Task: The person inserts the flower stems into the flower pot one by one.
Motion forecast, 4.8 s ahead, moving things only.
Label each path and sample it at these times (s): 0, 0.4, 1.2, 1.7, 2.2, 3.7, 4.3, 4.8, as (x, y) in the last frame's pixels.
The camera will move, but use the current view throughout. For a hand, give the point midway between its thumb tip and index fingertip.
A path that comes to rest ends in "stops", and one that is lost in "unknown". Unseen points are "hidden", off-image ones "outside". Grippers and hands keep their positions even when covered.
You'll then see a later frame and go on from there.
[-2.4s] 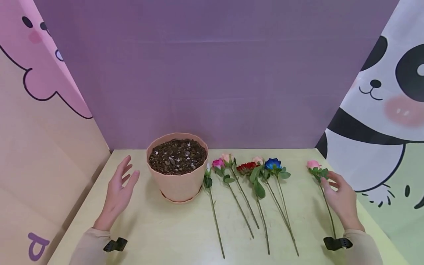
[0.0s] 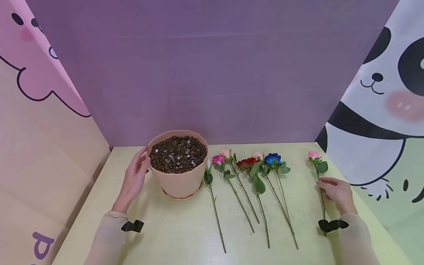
pink rose: (319, 180) (318, 174) (312, 159) (304, 151) (292, 148) (259, 137) (253, 130) (250, 118)
right hand: (322, 179) (320, 173) (314, 161) (307, 155) (295, 151) (259, 141) (257, 128) (254, 116)

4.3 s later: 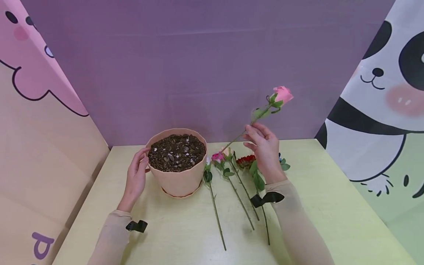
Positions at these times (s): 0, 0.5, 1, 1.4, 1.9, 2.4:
pink rose: (251, 125) (247, 113) (230, 106) (218, 102) (201, 106) (187, 112)
right hand: (256, 125) (253, 113) (235, 108) (222, 106) (206, 112) (192, 119)

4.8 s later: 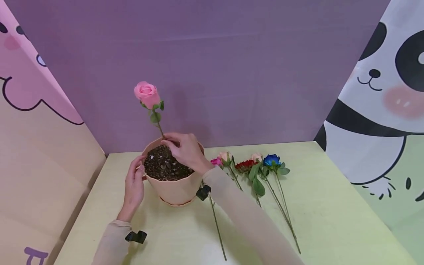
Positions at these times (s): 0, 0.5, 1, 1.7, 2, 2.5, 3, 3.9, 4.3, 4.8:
right hand: (172, 140) (173, 137) (187, 134) (218, 140) (234, 144) (262, 154) (281, 166) (287, 178) (284, 178) (283, 179)

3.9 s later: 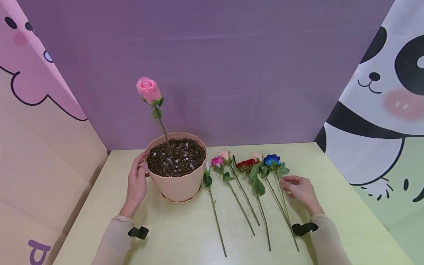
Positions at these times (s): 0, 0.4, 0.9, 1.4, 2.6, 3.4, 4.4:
blue rose: (280, 185) (280, 185) (280, 186) (279, 179) (268, 147) (264, 126) (252, 107)
right hand: (286, 178) (284, 178) (283, 179) (283, 173) (272, 148) (269, 128) (256, 110)

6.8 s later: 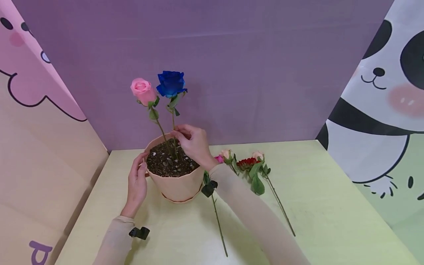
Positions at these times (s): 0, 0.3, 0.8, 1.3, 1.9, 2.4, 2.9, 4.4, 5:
right hand: (182, 132) (181, 134) (182, 134) (183, 136) (194, 139) (214, 142) (234, 151) (275, 176) (273, 180)

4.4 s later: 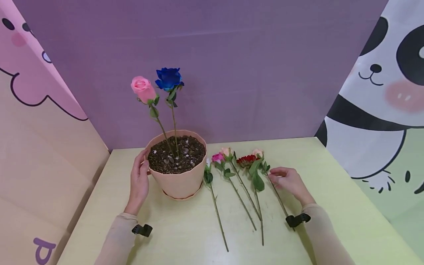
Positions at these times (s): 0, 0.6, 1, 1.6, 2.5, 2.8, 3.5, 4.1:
pale peach rose: (270, 178) (269, 179) (272, 172) (275, 164) (265, 143) (260, 135) (245, 124) (234, 111)
right hand: (274, 173) (273, 177) (277, 170) (280, 162) (269, 144) (264, 138) (250, 127) (239, 114)

